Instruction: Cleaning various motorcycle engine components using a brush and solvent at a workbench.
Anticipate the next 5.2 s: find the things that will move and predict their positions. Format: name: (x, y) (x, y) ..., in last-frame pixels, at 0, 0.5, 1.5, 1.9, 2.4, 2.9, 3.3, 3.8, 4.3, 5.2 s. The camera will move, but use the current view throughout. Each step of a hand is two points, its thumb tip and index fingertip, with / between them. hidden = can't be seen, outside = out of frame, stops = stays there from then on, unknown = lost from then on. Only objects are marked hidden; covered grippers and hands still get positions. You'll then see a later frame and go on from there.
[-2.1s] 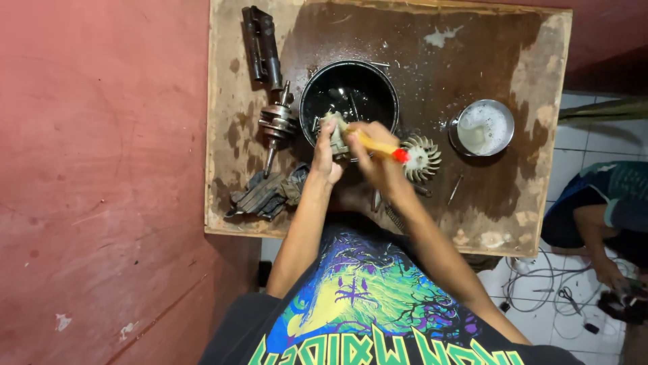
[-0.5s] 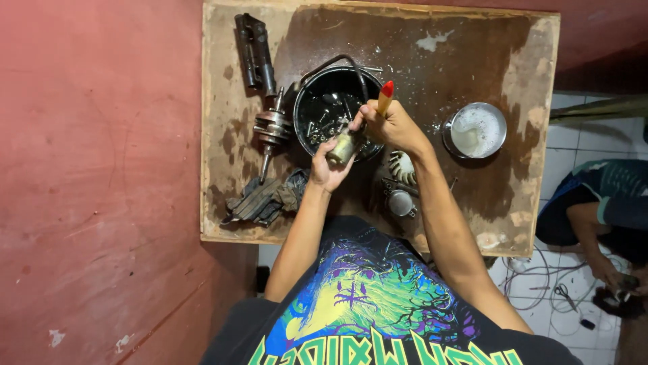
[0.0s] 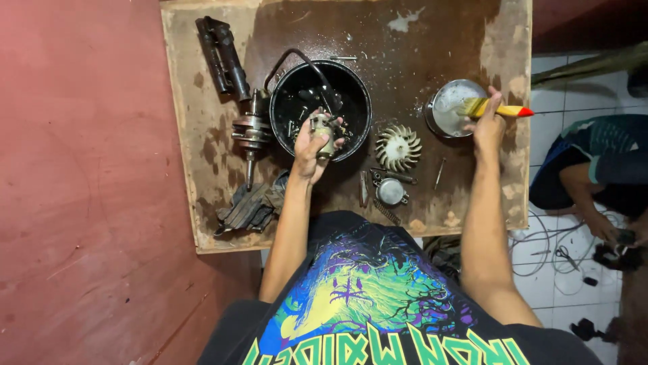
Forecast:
yellow paintbrush with red tip: (493, 108) (474, 115) (500, 118) (410, 136) (367, 131) (352, 138) (342, 145) (340, 130) (353, 119) (354, 127)
left hand: (326, 135)/(322, 110) (326, 134)/(321, 121) (297, 120)/(319, 124) (297, 120)/(319, 124) (298, 117)/(323, 120) (297, 117)/(329, 124) (299, 123)/(322, 124) (305, 121)/(318, 117) stops
right hand: (503, 92)/(486, 86) (458, 117)/(467, 117) (491, 109)/(494, 105) (385, 128)/(393, 122) (349, 129)/(350, 122) (334, 140)/(335, 129) (324, 141)/(325, 135) (323, 136)/(324, 132) (335, 124)/(335, 122) (334, 131)/(333, 128)

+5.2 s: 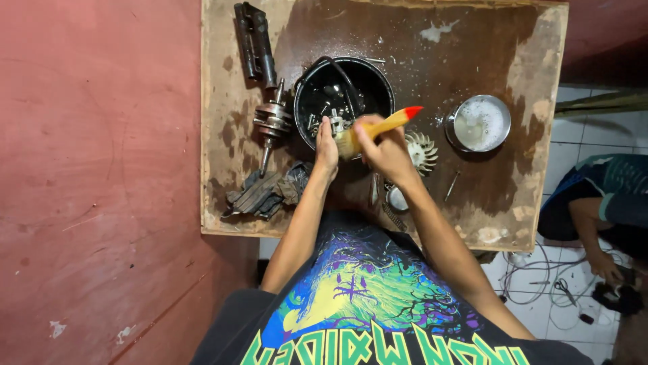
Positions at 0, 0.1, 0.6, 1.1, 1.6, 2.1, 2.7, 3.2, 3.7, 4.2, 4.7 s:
yellow paintbrush with red tip: (378, 129) (378, 121) (376, 134) (385, 143) (394, 106) (385, 104) (389, 108) (399, 103) (388, 100) (398, 109) (384, 123)
metal starter motor with black cable: (341, 136) (343, 136) (342, 142) (346, 144) (346, 147) (345, 150) (349, 154) (347, 152) (353, 151) (348, 143) (344, 141)
left hand: (324, 119)/(339, 118) (325, 118)/(342, 121) (321, 119)/(356, 130) (326, 122)/(357, 128) (327, 129)/(349, 144) (324, 133)/(342, 134) (333, 128)/(354, 141) (323, 131)/(353, 138) (337, 137)/(354, 144) (328, 131)/(346, 134) (331, 135)/(339, 131)
right hand: (358, 130)/(356, 127) (357, 119)/(356, 114) (359, 132)/(355, 128) (368, 139)/(367, 134) (379, 103)/(377, 102) (363, 104)/(361, 97) (373, 120)/(371, 115) (377, 107)/(376, 100) (371, 99)/(366, 100) (379, 106)/(379, 110) (366, 123)/(368, 124)

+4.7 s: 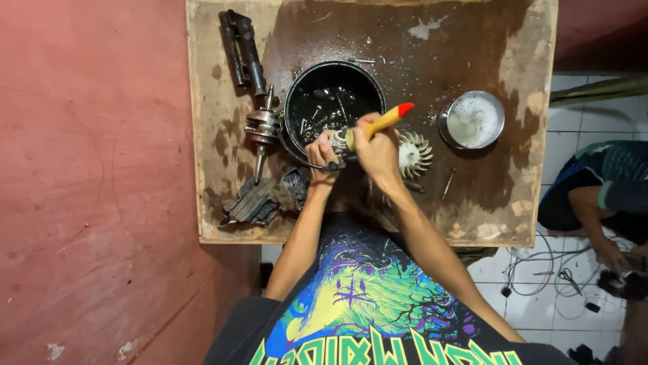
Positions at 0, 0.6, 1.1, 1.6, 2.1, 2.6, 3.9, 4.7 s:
yellow paintbrush with red tip: (379, 125) (386, 110) (341, 126) (353, 144) (361, 141) (358, 131) (355, 165) (377, 139)
metal starter motor with black cable: (339, 144) (338, 147) (335, 149) (333, 155) (332, 158) (336, 154) (332, 131) (311, 141)
left hand: (326, 138)/(334, 133) (327, 140)/(336, 137) (327, 144)/(324, 133) (306, 136)/(329, 129) (313, 132)/(344, 148) (312, 133)/(342, 139) (318, 126)/(342, 129) (285, 124)/(321, 128)
right hand: (360, 125)/(362, 125) (366, 106)/(365, 103) (325, 130)/(327, 127) (330, 150)/(325, 137) (345, 148)/(341, 138) (345, 133)/(340, 125) (339, 151)/(341, 144) (355, 136)/(352, 138)

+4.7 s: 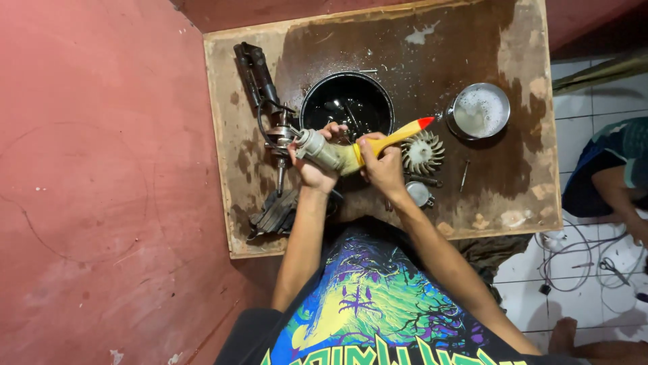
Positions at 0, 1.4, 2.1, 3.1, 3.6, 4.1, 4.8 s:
yellow paintbrush with red tip: (383, 143) (457, 162) stops
metal starter motor with black cable: (319, 151) (325, 176) (313, 188) (306, 158) (312, 161) (322, 173) (345, 138)
dirty brown-grey rag: (332, 203) (332, 203) (318, 211) (358, 165) (313, 159) (322, 156) (345, 133)
left hand: (292, 138)/(327, 138) (342, 191)/(306, 169) (317, 203)/(308, 178) (306, 171)/(301, 162) (317, 172)/(311, 151) (329, 195)/(316, 160) (313, 178)/(325, 179)
right hand: (362, 142)/(359, 144) (347, 155)/(321, 176) (316, 200)/(314, 176) (427, 167)/(382, 150) (316, 196)/(321, 165) (327, 183)/(331, 152) (337, 151)/(328, 151)

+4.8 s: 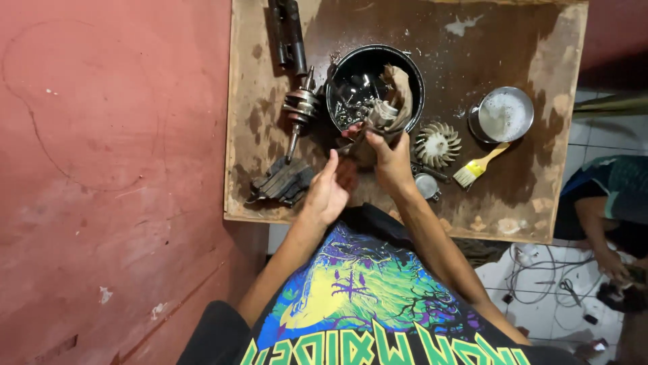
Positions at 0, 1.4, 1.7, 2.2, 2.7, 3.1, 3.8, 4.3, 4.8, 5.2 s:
metal starter motor with black cable: (382, 116) (347, 138) (318, 145) (303, 155) (299, 177) (308, 169) (323, 144) (322, 135) (318, 154) (308, 140)
dirty brown-grey rag: (387, 109) (362, 134) (350, 145) (319, 164) (328, 183) (333, 155) (335, 151) (332, 143) (336, 157) (325, 143)
left hand: (332, 154)/(344, 157) (343, 156)/(345, 140) (317, 177)/(323, 145) (298, 170)/(311, 153) (293, 183)/(312, 171) (299, 183)/(319, 167) (310, 146)/(332, 139) (322, 153)/(332, 149) (317, 152)/(331, 139) (304, 154)/(309, 146)
right hand: (372, 128)/(361, 126) (347, 159)/(351, 125) (334, 175)/(331, 152) (338, 154)/(312, 167) (371, 191)/(368, 174) (328, 199)/(319, 181) (329, 148)/(336, 145) (312, 147)/(316, 147) (322, 158)/(333, 128) (308, 161)/(312, 128)

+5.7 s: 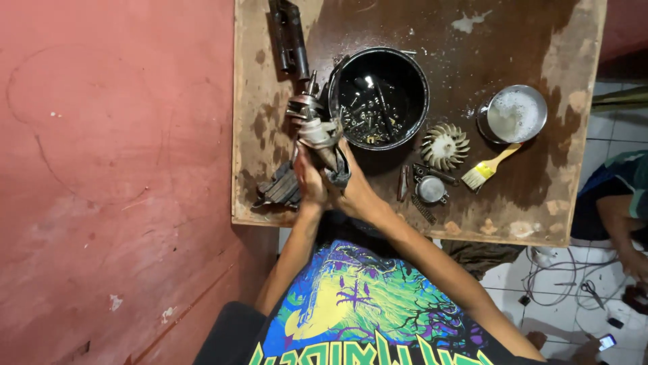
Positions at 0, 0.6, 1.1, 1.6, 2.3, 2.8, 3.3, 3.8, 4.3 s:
metal starter motor with black cable: (318, 137) (345, 143) (334, 126) (343, 141) (346, 141) (337, 158) (344, 158) (332, 161) (346, 160)
dirty brown-grey rag: (332, 160) (367, 158) (376, 141) (359, 110) (369, 109) (351, 158) (373, 154) (317, 174) (327, 177)
left hand: (306, 152)/(315, 135) (365, 157)/(346, 135) (349, 142)/(341, 116) (337, 142)/(342, 133) (325, 137)/(330, 133) (314, 148)/(335, 142) (314, 155)/(335, 148) (296, 157)/(308, 154) (317, 171)/(322, 161)
right hand: (320, 171)/(316, 138) (363, 149)/(360, 143) (383, 151)/(390, 138) (350, 139)/(355, 104) (359, 124)/(356, 120) (350, 136)/(347, 132) (404, 145)/(403, 137) (351, 171)/(350, 152) (340, 164)/(345, 148)

